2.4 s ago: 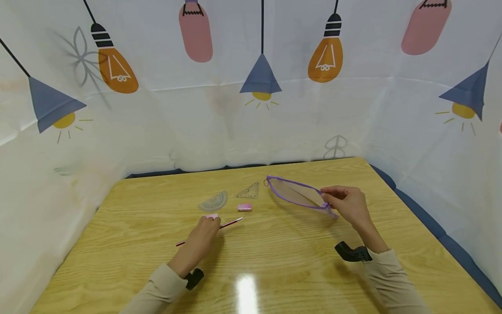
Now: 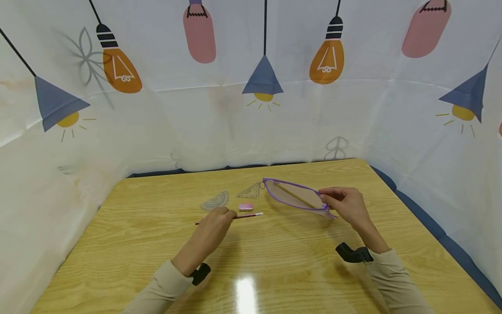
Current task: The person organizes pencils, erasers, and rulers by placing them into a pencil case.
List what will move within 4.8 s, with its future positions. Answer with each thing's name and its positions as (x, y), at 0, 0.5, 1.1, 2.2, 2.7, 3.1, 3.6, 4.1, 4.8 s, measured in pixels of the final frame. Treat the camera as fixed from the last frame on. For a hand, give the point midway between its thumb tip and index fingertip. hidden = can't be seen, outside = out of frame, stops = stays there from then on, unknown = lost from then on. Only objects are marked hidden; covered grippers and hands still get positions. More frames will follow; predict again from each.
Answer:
red pencil with white tip: (230, 218) (235, 217) (244, 214) (255, 212) (261, 210) (267, 210) (275, 208) (279, 207) (280, 204)
left hand: (234, 222) (239, 222) (245, 218) (255, 214) (261, 212) (268, 213) (276, 211) (281, 209) (283, 208)

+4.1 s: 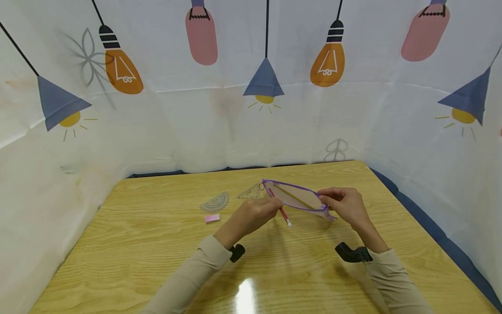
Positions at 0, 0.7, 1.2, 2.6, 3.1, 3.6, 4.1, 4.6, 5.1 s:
red pencil with white tip: (280, 208) (281, 205) (282, 204) (292, 201) stops
left hand: (281, 210) (283, 208) (286, 206) (295, 203) (296, 203) (296, 204) (296, 205) (299, 205) (301, 206)

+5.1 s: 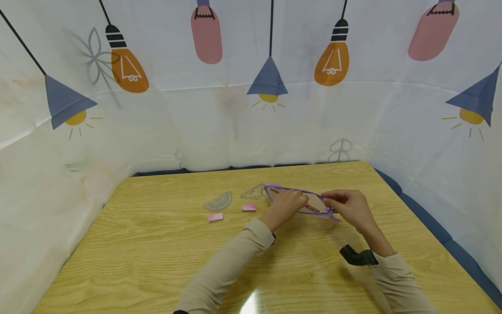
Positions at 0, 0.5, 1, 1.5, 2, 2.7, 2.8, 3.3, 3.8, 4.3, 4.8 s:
left hand: (305, 205) (303, 203) (303, 201) (305, 200) (303, 199) (303, 200) (302, 200) (298, 200) (291, 202) (286, 202) (280, 202)

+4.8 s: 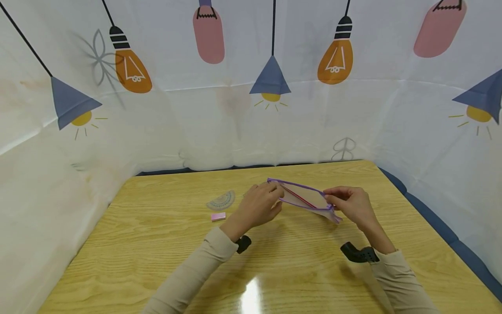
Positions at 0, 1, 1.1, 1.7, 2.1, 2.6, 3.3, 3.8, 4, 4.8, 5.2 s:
left hand: (282, 201) (262, 201) (260, 201) (248, 200) (243, 200) (231, 203) (219, 208) (215, 209) (214, 210) (213, 215) (213, 219)

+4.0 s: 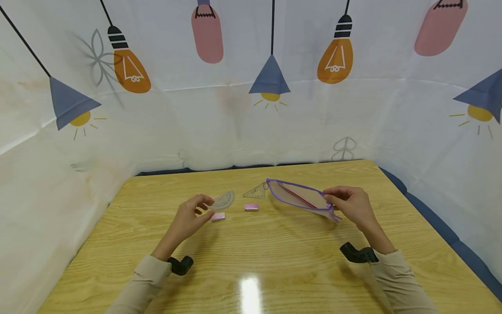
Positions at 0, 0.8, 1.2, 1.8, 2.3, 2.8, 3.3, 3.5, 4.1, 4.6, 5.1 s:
pink eraser: (218, 216) (218, 216) (218, 216) (218, 216) (218, 216) (220, 217) (224, 216) (225, 215) (228, 209) (232, 207) (241, 205)
left hand: (213, 211) (212, 215) (213, 219) (211, 220) (211, 222) (215, 222) (219, 221) (219, 220) (223, 215) (227, 213) (236, 211)

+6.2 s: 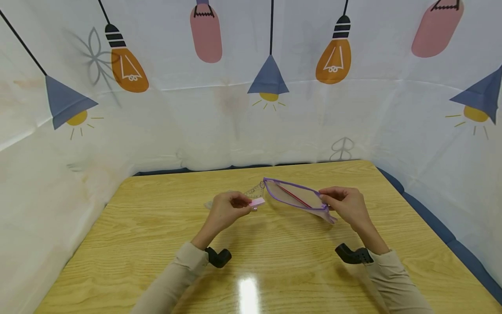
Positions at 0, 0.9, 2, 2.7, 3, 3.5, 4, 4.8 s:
pink eraser: (257, 201) (268, 199) (276, 196) (281, 195) (282, 194) (285, 195) (288, 196) (290, 197)
left hand: (253, 208) (263, 205) (272, 201) (277, 198) (279, 198) (282, 198) (287, 198) (289, 199)

